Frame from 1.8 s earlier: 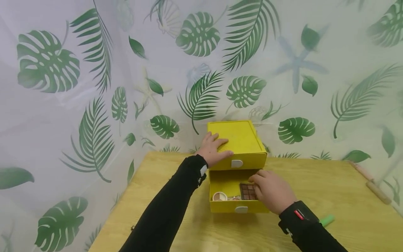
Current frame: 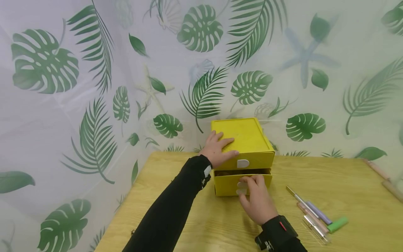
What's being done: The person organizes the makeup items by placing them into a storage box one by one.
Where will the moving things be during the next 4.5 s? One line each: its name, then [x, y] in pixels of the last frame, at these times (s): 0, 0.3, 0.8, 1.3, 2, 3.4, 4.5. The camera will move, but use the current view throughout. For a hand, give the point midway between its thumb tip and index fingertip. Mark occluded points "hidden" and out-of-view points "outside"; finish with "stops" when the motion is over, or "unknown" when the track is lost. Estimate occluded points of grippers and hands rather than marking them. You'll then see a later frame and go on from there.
yellow drawer with white tab: hidden [241, 192] [241, 192] [241, 192] [241, 192] [242, 192] [245, 207]
right hand: [242, 181] [243, 176] [244, 175] [248, 181] [242, 189] [243, 193] [245, 217]

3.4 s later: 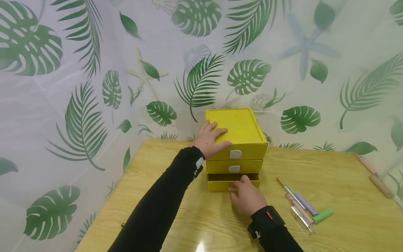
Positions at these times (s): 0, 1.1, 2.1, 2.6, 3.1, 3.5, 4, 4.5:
yellow drawer with white tab: [234, 183] [236, 198] stops
clear and silver makeup tube: [302, 220] [302, 220] [300, 217] [299, 216] [295, 217] [291, 218] [284, 226] [283, 218]
right hand: [234, 184] [236, 207] [271, 207] [294, 205] unknown

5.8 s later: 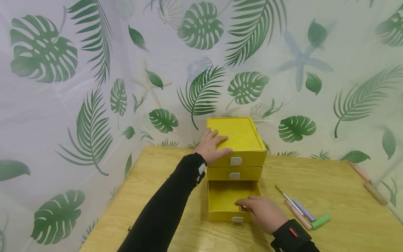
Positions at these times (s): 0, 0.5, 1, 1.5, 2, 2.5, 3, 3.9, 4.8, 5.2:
pink makeup tube: [298, 215] [298, 215] [298, 215] [298, 215] [289, 207] [291, 210] [284, 219] [285, 223] [248, 200] [245, 204]
right hand: [243, 200] [243, 201] [245, 202] [260, 193] [287, 201] [291, 206] [283, 209] [282, 212] [247, 192] [245, 197]

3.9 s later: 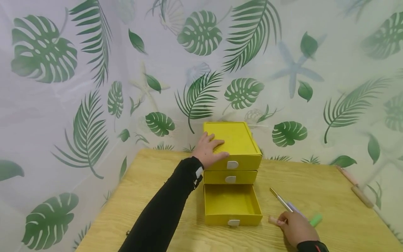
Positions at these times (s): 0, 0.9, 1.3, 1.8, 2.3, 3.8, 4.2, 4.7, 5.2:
pink makeup tube: [280, 224] [245, 202] [241, 206] [239, 209] [240, 213] stops
right hand: [276, 214] [243, 195] [240, 200] [238, 202] [240, 200] [279, 194] [280, 195] [277, 201] [273, 196]

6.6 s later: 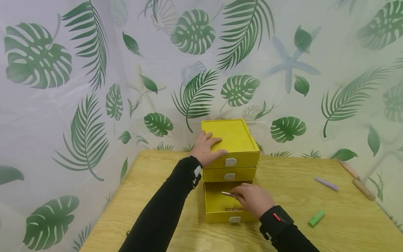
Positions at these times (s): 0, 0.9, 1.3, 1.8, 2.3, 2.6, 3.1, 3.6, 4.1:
thin gold and silver makeup pencil: [238, 197] [235, 207] stops
right hand: [236, 191] [237, 200] [236, 199] [237, 195] [249, 189] [266, 189] [303, 199] [310, 210] [303, 212]

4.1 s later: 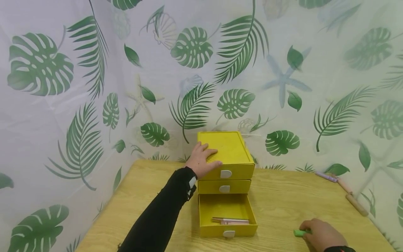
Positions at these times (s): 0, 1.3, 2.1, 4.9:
green makeup tube: [302, 233] [238, 206] [236, 212] [238, 216]
right hand: [297, 226] [241, 200] [238, 206] unknown

